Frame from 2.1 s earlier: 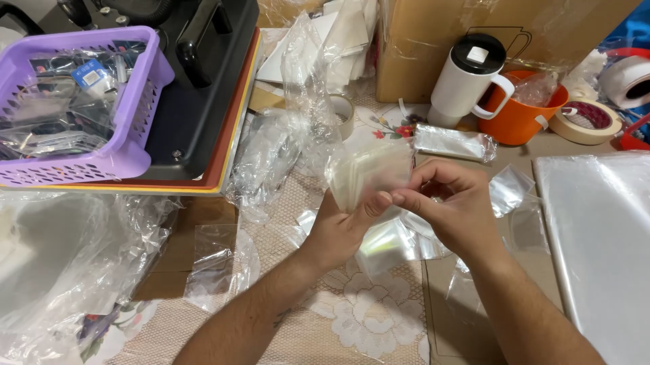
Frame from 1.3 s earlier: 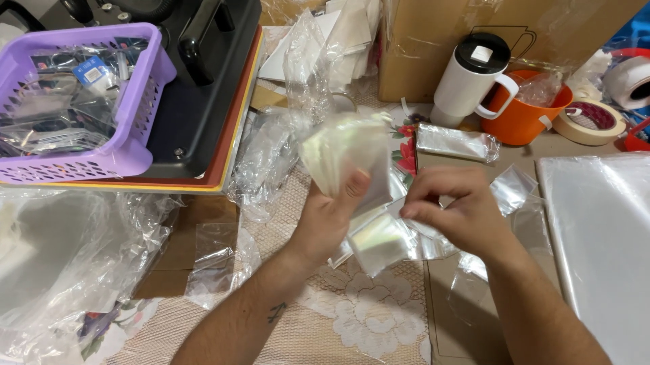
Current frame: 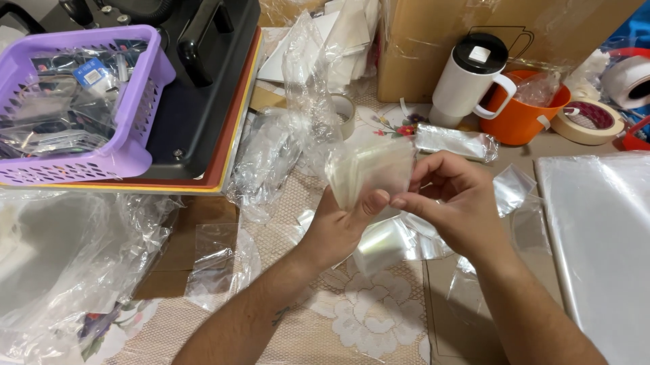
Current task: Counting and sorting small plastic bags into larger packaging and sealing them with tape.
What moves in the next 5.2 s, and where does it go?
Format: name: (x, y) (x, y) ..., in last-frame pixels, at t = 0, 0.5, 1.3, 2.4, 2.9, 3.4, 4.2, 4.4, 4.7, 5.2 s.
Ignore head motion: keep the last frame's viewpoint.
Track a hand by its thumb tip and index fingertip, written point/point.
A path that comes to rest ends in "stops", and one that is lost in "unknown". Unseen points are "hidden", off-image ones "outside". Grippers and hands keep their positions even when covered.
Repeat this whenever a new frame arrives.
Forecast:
stack of small clear plastic bags: (370, 172) (359, 165) (368, 173) (371, 175) (340, 154) (372, 175) (345, 155) (373, 173) (365, 167) (348, 159)
left hand: (388, 198)/(399, 184) (379, 186)/(384, 167) (395, 205)/(402, 185) (400, 195)/(412, 184) (353, 167)/(357, 149) (396, 196)/(412, 186) (362, 172)/(363, 152) (390, 201)/(401, 186) (384, 187)/(392, 176) (366, 174)/(368, 157)
right hand: (388, 205)/(408, 184) (391, 188)/(397, 173) (392, 196)/(406, 183) (391, 195)/(408, 181) (409, 242)/(411, 250) (386, 198)/(405, 179) (395, 210)/(402, 199) (387, 197)/(409, 178) (396, 185)/(407, 173) (397, 197)/(399, 187)

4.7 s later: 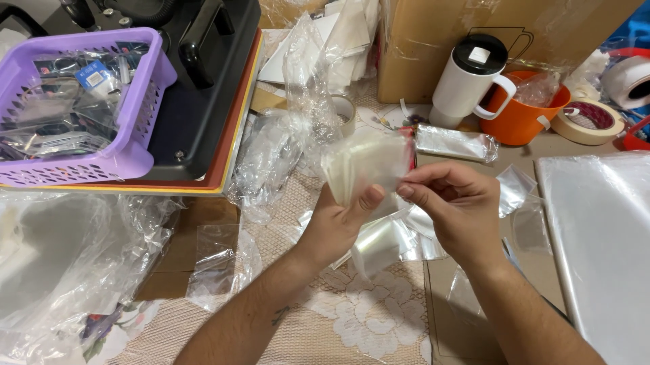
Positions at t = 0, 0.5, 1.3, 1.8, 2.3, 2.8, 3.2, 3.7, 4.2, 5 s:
stack of small clear plastic bags: (366, 167) (349, 159) (342, 154) (334, 152) (364, 165) (363, 166) (333, 152) (374, 176) (343, 154) (372, 174)
left hand: (384, 187)/(393, 176) (366, 174)/(369, 157) (353, 165)/(355, 152) (347, 160)/(339, 151) (377, 188)/(381, 167) (376, 180)/(385, 166) (343, 155)/(336, 148) (394, 199)/(405, 188) (360, 166)/(363, 150) (391, 198)/(402, 183)
right hand: (396, 185)/(407, 174) (397, 197)/(399, 188) (414, 182)/(397, 194) (387, 228)/(393, 220) (386, 201)/(402, 173) (397, 183)/(405, 167) (408, 275)/(404, 264) (388, 196)/(406, 185) (399, 194)/(404, 186) (393, 191)/(410, 179)

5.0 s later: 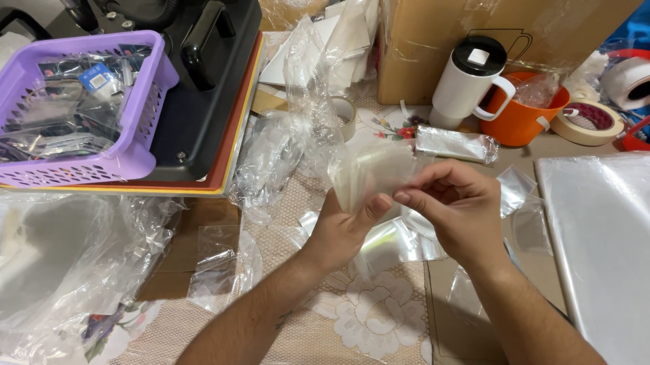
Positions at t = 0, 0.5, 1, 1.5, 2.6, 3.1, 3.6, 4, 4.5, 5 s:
stack of small clear plastic bags: (371, 175) (338, 155) (372, 177) (348, 159) (338, 159) (355, 165) (365, 171) (342, 159) (374, 177) (338, 155)
left hand: (390, 199)/(401, 185) (343, 164)/(350, 155) (390, 194)/(406, 189) (362, 174)/(369, 156) (358, 157)/(360, 147) (355, 165)/(357, 155) (376, 189)/(385, 171) (353, 169)/(356, 150) (393, 201)/(405, 188) (342, 163)/(350, 155)
right hand: (392, 193)/(409, 180) (404, 234)/(400, 236) (396, 196)/(422, 174) (416, 190)/(416, 199) (401, 195)/(401, 190) (388, 206)/(404, 185) (391, 194)/(405, 161) (412, 197)/(406, 194) (390, 200)/(411, 183) (400, 240)/(407, 241)

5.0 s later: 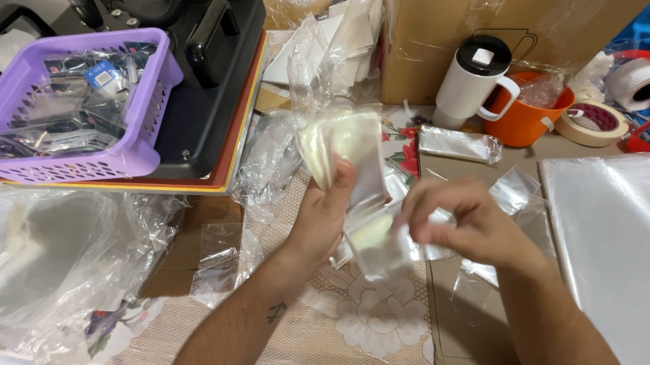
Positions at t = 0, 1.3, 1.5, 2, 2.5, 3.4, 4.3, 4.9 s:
stack of small clear plastic bags: (342, 154) (373, 173) (360, 164) (344, 154) (369, 169) (388, 183) (359, 162) (366, 164)
left hand: (346, 161)/(353, 154) (384, 195)/(392, 176) (358, 177)/(370, 166) (346, 164)/(343, 141) (379, 190)/(386, 168) (379, 180)/(386, 170) (379, 172)/(376, 165) (374, 181)/(379, 169)
right hand: (404, 239)/(411, 240) (400, 188)/(412, 178) (407, 183)/(411, 169) (500, 235)/(436, 257) (398, 189)/(409, 175) (402, 190)/(423, 170) (406, 194)/(416, 182) (410, 179)/(413, 161)

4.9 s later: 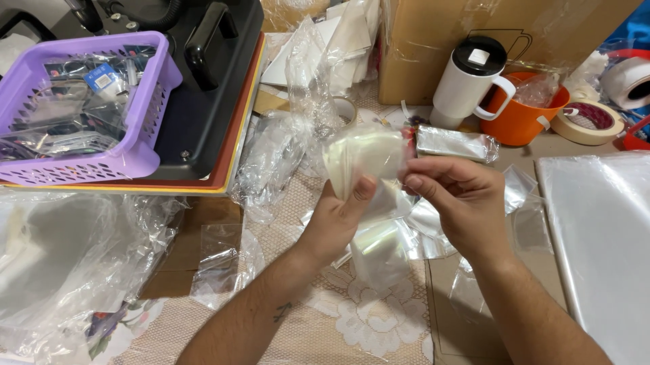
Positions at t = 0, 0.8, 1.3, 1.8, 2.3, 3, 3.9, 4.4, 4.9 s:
stack of small clear plastic bags: (364, 164) (372, 172) (340, 154) (374, 173) (350, 158) (374, 176) (374, 173) (373, 173) (346, 155)
left hand: (371, 180)/(376, 169) (383, 189)/(397, 181) (342, 158)/(348, 152) (391, 198)/(404, 187) (362, 172)/(368, 160) (390, 198)/(404, 189) (388, 190)/(402, 185) (384, 190)/(400, 182) (349, 165)/(356, 153)
right hand: (407, 178)/(410, 161) (389, 198)/(405, 177) (432, 179)/(420, 217) (394, 193)/(417, 165) (410, 180)/(407, 177) (391, 193)/(410, 172) (387, 197)/(412, 172) (388, 193)/(405, 175) (411, 202)/(420, 235)

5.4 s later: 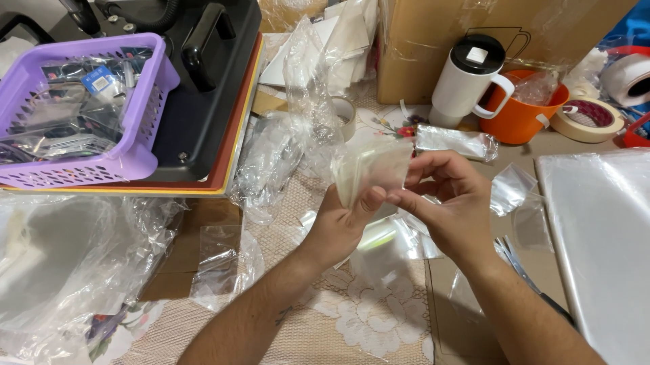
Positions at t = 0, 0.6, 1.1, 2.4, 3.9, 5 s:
stack of small clear plastic bags: (371, 172) (367, 169) (352, 161) (358, 165) (369, 173) (361, 168)
left hand: (380, 192)/(401, 191) (378, 183)/(395, 185) (364, 175)/(372, 169) (367, 176)/(371, 169) (376, 183)/(387, 184) (364, 183)/(372, 169)
right hand: (385, 196)/(411, 165) (397, 183)/(405, 168) (405, 177)/(405, 173) (390, 205)/(402, 185) (391, 191)/(403, 167) (398, 181)/(405, 165)

